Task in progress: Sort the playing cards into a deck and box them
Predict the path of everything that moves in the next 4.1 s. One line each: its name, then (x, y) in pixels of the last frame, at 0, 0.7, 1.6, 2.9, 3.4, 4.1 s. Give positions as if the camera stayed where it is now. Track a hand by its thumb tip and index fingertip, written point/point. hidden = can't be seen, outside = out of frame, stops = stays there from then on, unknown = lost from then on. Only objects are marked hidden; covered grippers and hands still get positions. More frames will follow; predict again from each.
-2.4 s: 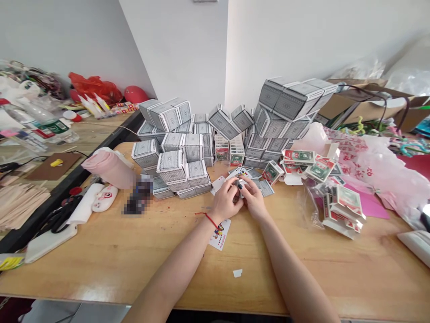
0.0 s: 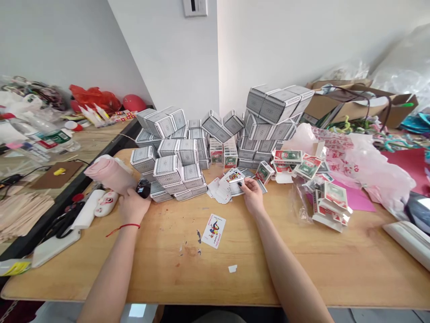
black smartphone: (143, 188) (140, 196) (137, 199) stops
folded gray-backed playing cards: (237, 188) (235, 189) (235, 191) (224, 193) stops
left hand: (152, 194)/(133, 190) (138, 205)/(133, 198) (130, 227)/(127, 210) (226, 203)/(222, 185) stops
right hand: (241, 185)/(245, 181) (239, 186)/(243, 185) (239, 187)/(243, 186) (229, 198)/(227, 185) (230, 201)/(227, 185) (227, 196)/(221, 194)

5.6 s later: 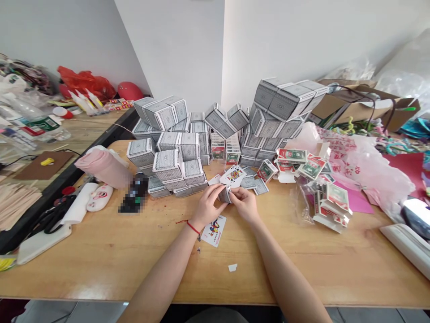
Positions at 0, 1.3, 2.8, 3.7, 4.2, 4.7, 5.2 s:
left hand: (226, 202)/(227, 187) (226, 202)/(225, 186) (216, 192)/(217, 192) (224, 195)/(224, 192) (222, 192)/(221, 197) (220, 191)/(221, 197) (221, 191)/(220, 206)

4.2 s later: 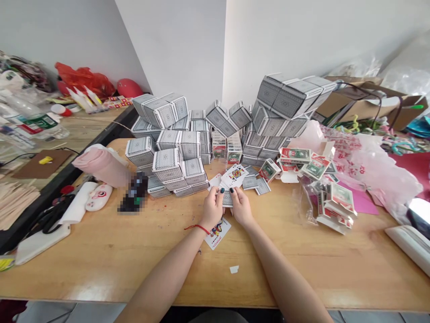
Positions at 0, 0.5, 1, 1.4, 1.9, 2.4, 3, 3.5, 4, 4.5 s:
folded gray-backed playing cards: (227, 198) (227, 198) (227, 198) (230, 193) (257, 177) (254, 178) (254, 178) hidden hidden hidden
royal face playing card: (235, 175) (235, 175) (235, 175) (235, 175) (235, 175) (235, 175) (239, 172) (224, 180) (253, 177) (252, 179)
left hand: (223, 192)/(222, 197) (221, 191)/(222, 197) (223, 191)/(221, 206) (231, 198)/(226, 209) (226, 199)/(228, 200) (226, 199)/(228, 197) (239, 184)/(239, 176) (233, 180)/(234, 176) (240, 187)/(237, 178) (228, 179)/(228, 178)
right hand: (231, 190)/(230, 198) (231, 191)/(227, 194) (232, 190)/(230, 198) (236, 187)/(232, 191) (257, 181)/(263, 174) (249, 190)/(244, 180) (251, 192)/(246, 184) (249, 185)/(245, 183) (258, 181)/(255, 185) (252, 182)/(257, 181)

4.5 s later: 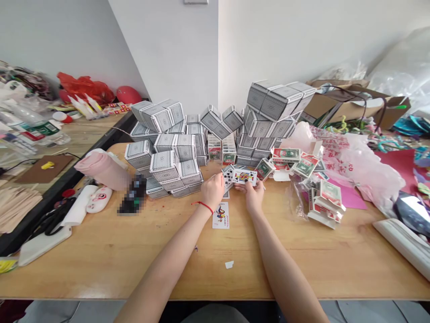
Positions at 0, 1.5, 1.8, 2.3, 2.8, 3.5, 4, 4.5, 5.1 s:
royal face playing card: (245, 178) (222, 183) stops
ten of spades playing card: (228, 177) (230, 185) stops
left hand: (222, 179)/(223, 178) (220, 184)/(218, 176) (216, 184)/(216, 177) (219, 183)/(220, 181) (221, 184)/(222, 182) (221, 184)/(222, 184) (221, 183)/(223, 188) (225, 187)/(228, 186) (190, 210)/(192, 211)
right hand: (246, 181)/(250, 180) (234, 186)/(232, 184) stops

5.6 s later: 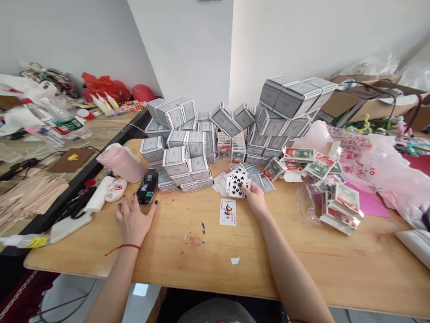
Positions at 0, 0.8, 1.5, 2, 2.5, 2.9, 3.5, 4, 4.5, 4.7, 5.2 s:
black smartphone: (148, 187) (147, 187) (139, 194) (140, 190) (140, 185) (142, 183) (148, 182) stops
left hand: (154, 204)/(137, 195) (154, 197)/(133, 188) (146, 212)/(124, 202) (146, 208)/(129, 199) (146, 202)/(135, 200) (148, 201)/(139, 199) (154, 194)/(139, 187) (154, 196)/(138, 187) (153, 198)/(139, 189) (152, 201)/(134, 193) (152, 205)/(148, 198)

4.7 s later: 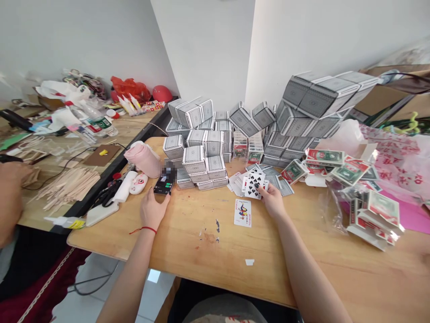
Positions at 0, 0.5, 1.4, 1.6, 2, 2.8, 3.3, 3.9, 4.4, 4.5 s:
left hand: (169, 195)/(154, 186) (170, 199)/(166, 192) (240, 192)/(240, 181) (247, 184)/(249, 183) (247, 185)/(247, 182) (245, 185)/(245, 185) (246, 185)/(245, 184) (250, 186)/(252, 181) (252, 184)/(251, 185) (252, 184)/(251, 185)

